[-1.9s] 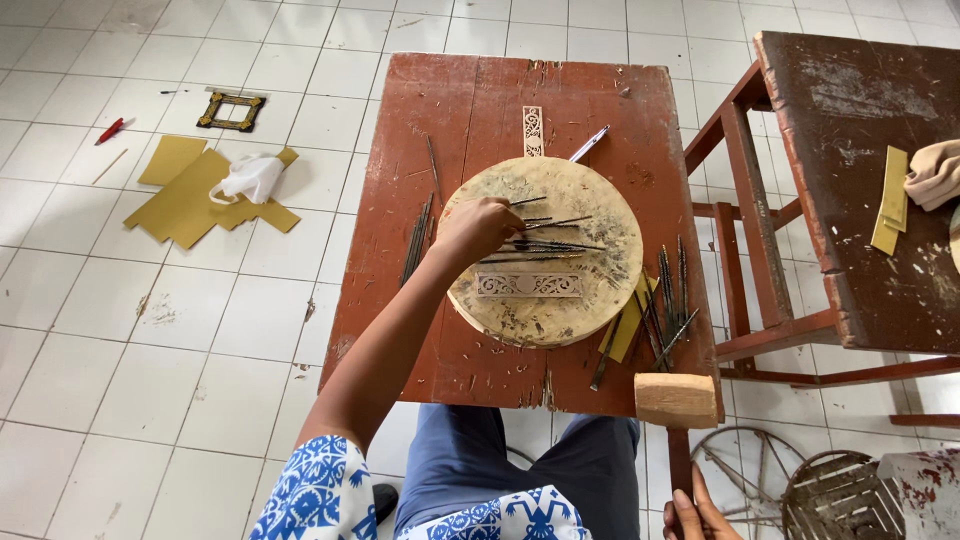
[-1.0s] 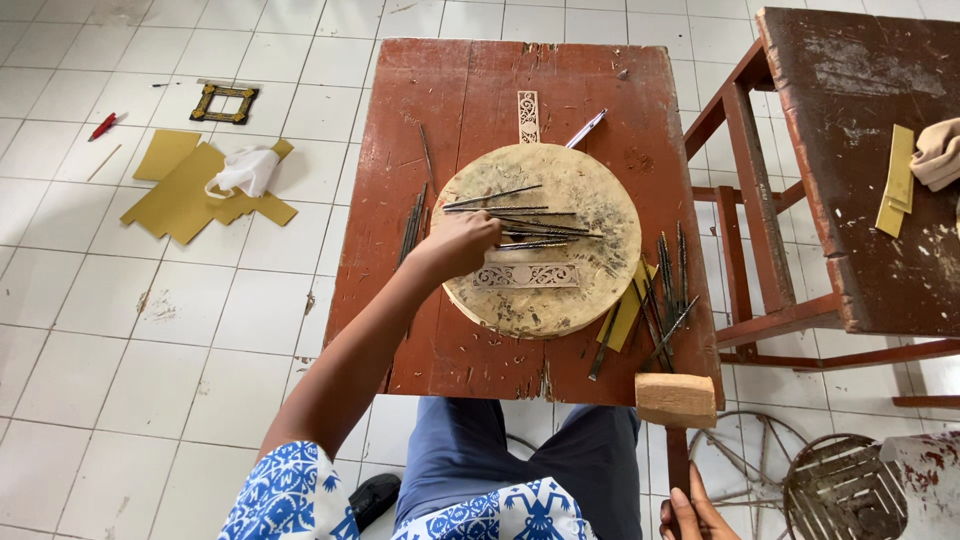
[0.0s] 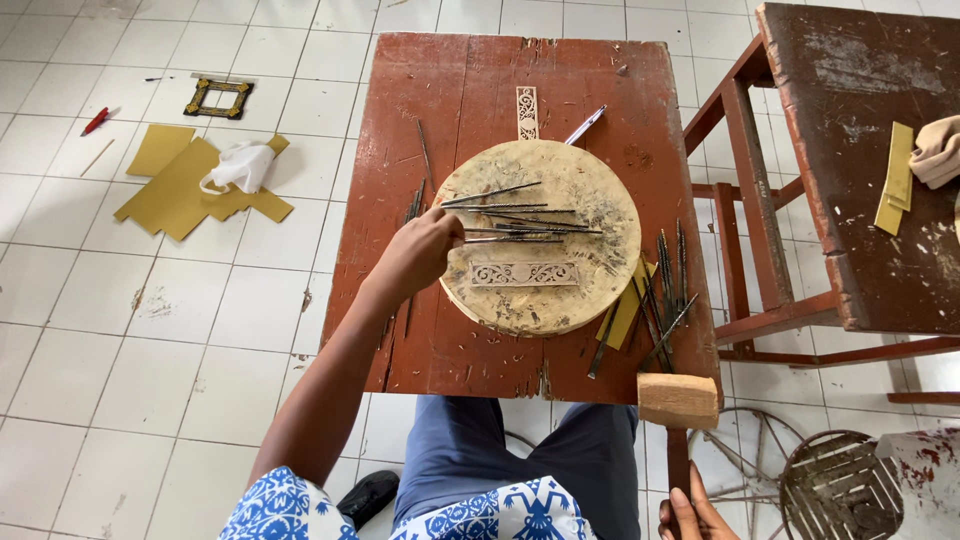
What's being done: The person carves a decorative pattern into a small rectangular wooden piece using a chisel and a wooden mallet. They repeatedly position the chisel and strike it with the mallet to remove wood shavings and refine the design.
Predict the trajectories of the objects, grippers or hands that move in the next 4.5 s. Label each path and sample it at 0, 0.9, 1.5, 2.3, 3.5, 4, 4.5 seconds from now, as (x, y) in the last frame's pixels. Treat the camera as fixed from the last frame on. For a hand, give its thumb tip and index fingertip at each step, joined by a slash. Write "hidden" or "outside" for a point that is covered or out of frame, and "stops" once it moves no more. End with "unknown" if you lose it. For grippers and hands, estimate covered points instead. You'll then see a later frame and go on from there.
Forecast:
thin metal chisel: (507, 240) (442, 237) (447, 227) (443, 237) (458, 235) hidden hidden
left hand: (452, 239)/(457, 240) (467, 260)/(464, 253) (468, 258)/(469, 253) (470, 268)/(467, 268) (461, 252)/(472, 240) (517, 227)/(511, 227) (507, 222)/(510, 217)

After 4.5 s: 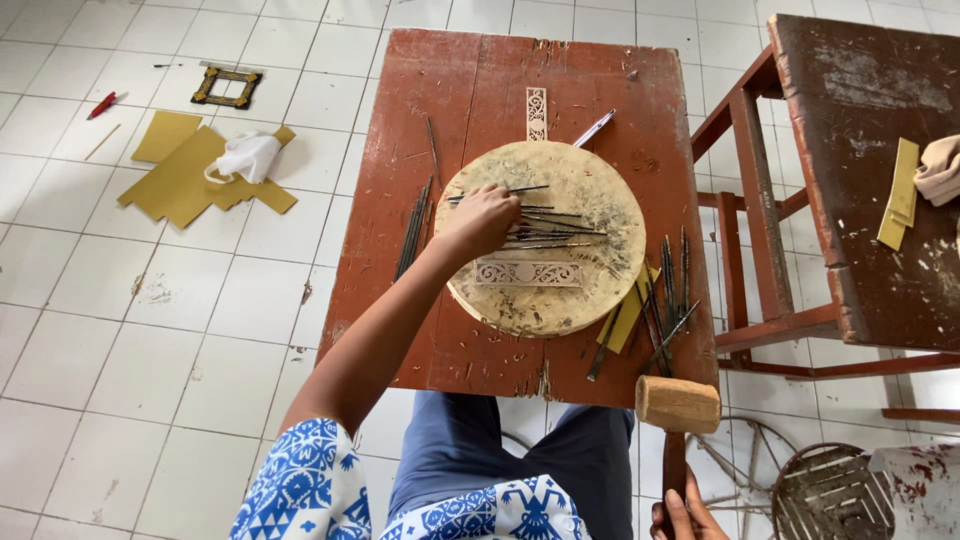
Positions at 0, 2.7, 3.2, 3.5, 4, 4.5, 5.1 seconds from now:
wooden mallet: (677, 414) hidden (664, 397) (663, 397) (664, 397) (663, 396) (667, 315)
thin metal chisel: hidden (430, 235) (436, 230) (443, 225) (445, 221) (447, 222) (475, 226)
left hand: (512, 220)/(515, 216) (464, 268)/(464, 257) (462, 263)/(467, 262) (463, 262)/(474, 265) (468, 261)/(474, 263) stops

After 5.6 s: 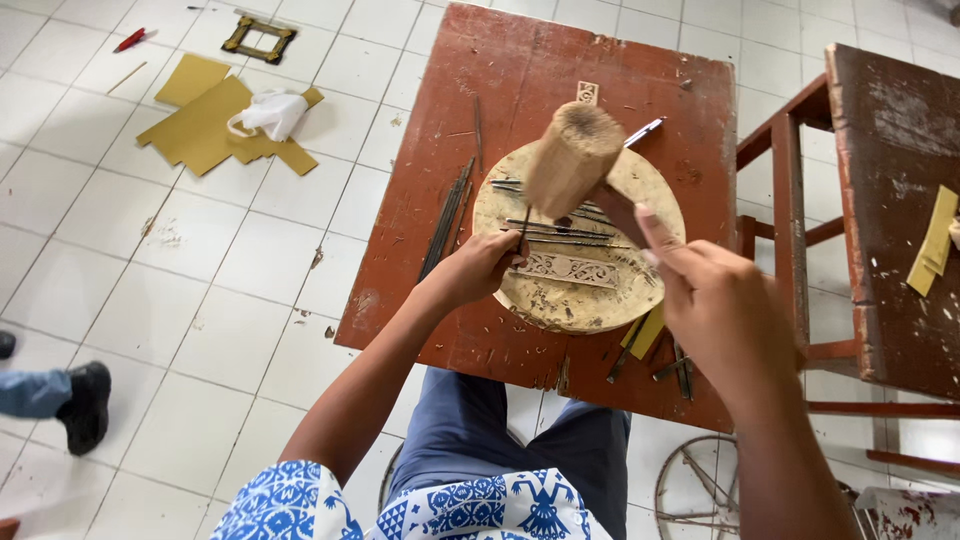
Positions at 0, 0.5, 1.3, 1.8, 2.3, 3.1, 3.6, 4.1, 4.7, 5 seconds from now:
wooden mallet: (579, 166) (575, 170) (654, 238) (649, 253) (644, 257) (621, 216) (581, 182) (548, 166) (563, 187) (602, 190)
thin metal chisel: (525, 228) (523, 231) (486, 219) (492, 218) (493, 214) (518, 230) (515, 231) (513, 233) (515, 246) (521, 242)
right hand: (660, 264)/(643, 203) (652, 274)/(636, 214) (706, 343)/(709, 295) (698, 354)/(704, 307) (692, 356)/(699, 312) (672, 328)/(680, 281) (648, 294)/(638, 249) (628, 272)/(610, 224) (639, 308)/(637, 249) (665, 314)/(674, 263)

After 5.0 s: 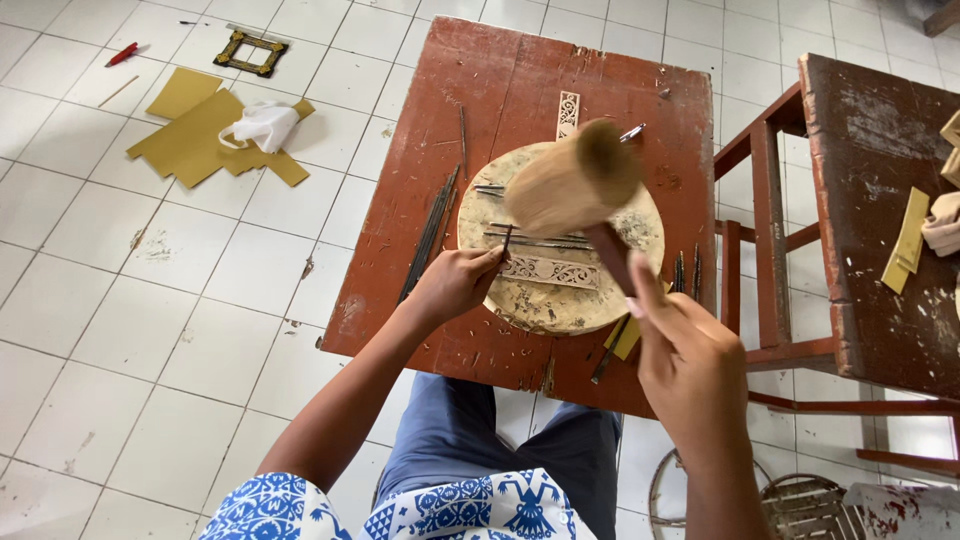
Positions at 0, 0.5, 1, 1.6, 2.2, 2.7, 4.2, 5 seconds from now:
wooden mallet: (578, 191) (670, 221) (688, 294) (687, 312) (682, 321) (684, 330) (575, 284) (581, 286)
thin metal chisel: (506, 245) (501, 207) (468, 228) (490, 247) (531, 260) (531, 213) hidden (458, 213)
left hand: (504, 265)/(507, 257) (499, 235)/(507, 232) (484, 256)/(482, 257) (496, 265)/(502, 266) (509, 270)/(520, 263) (509, 246)/(522, 241) (500, 249)/(513, 242) (474, 244)/(467, 240)
right hand: (641, 309)/(647, 258) (697, 346)/(715, 299) (703, 394)/(720, 358) (702, 407)/(718, 375) (696, 413)/(712, 385) (689, 421)/(707, 391) (609, 369)/(606, 330) (601, 374)/(611, 332)

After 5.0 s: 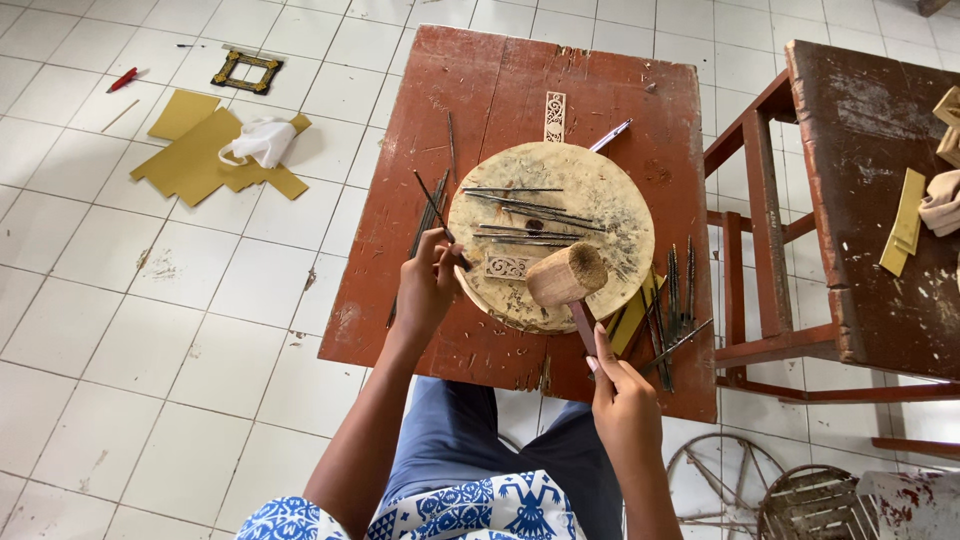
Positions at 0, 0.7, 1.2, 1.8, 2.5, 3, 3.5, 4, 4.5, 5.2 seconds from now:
wooden mallet: (569, 283) (570, 283) (572, 283) (572, 283) (558, 251) (502, 197) (516, 193) (493, 200) (557, 181) (613, 225)
thin metal chisel: (441, 218) (468, 226) (469, 233) (465, 235) (468, 258) (482, 252) (475, 251) (491, 240) (506, 231) (470, 238)
left hand: (458, 247)/(453, 244) (486, 248)/(483, 241) (482, 247)/(486, 242) (482, 252)/(485, 244) (481, 265)/(484, 256) (487, 256)/(489, 257) (483, 261)/(488, 255) (487, 255)/(490, 253) (497, 245)/(506, 237) (479, 254)/(486, 249)
right hand: (593, 370)/(600, 328) (590, 372)/(600, 330) (593, 372)/(601, 329) (592, 370)/(601, 330) (601, 346)/(608, 297) (613, 293)/(572, 242) (604, 296)/(595, 259) (589, 295)/(562, 248) (619, 289)/(617, 237) (656, 332)/(661, 287)

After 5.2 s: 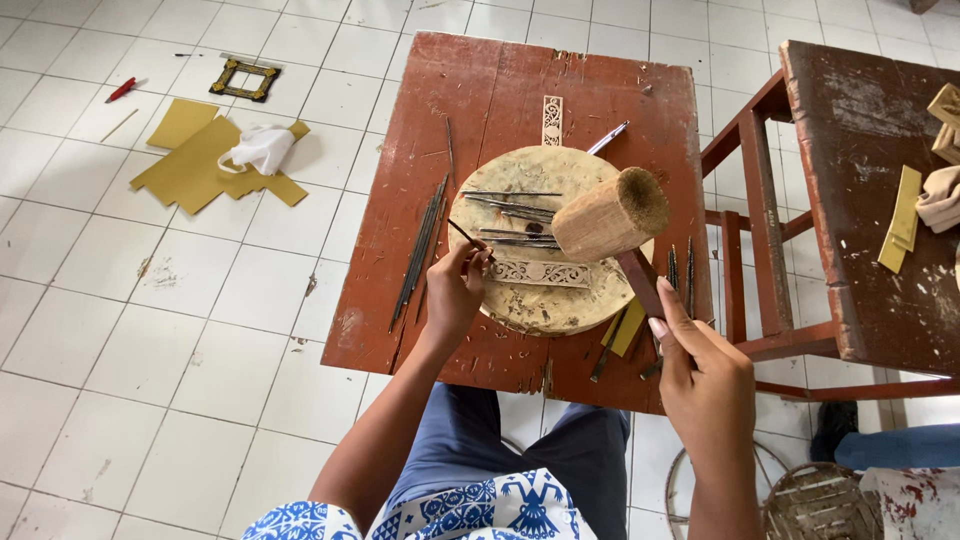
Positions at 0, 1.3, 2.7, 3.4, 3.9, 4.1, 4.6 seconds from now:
wooden mallet: (614, 225) (590, 232) (527, 188) (541, 191) (597, 207) (603, 254) (581, 272)
thin metal chisel: (471, 240) (479, 246) (478, 243) (502, 239) (467, 219) (452, 210) (464, 227)
left hand: (481, 256)/(487, 251) (483, 259)/(491, 251) (486, 258)/(493, 252) (493, 257)/(504, 240) (511, 246)/(526, 236) (480, 237)/(477, 229) (480, 247)/(483, 240)
right hand: (659, 330)/(663, 285) (638, 329)/(637, 285) (603, 288)/(581, 248) (615, 286)/(591, 243) (629, 315)/(642, 272) (621, 348)/(633, 313) (603, 354)/(610, 322)

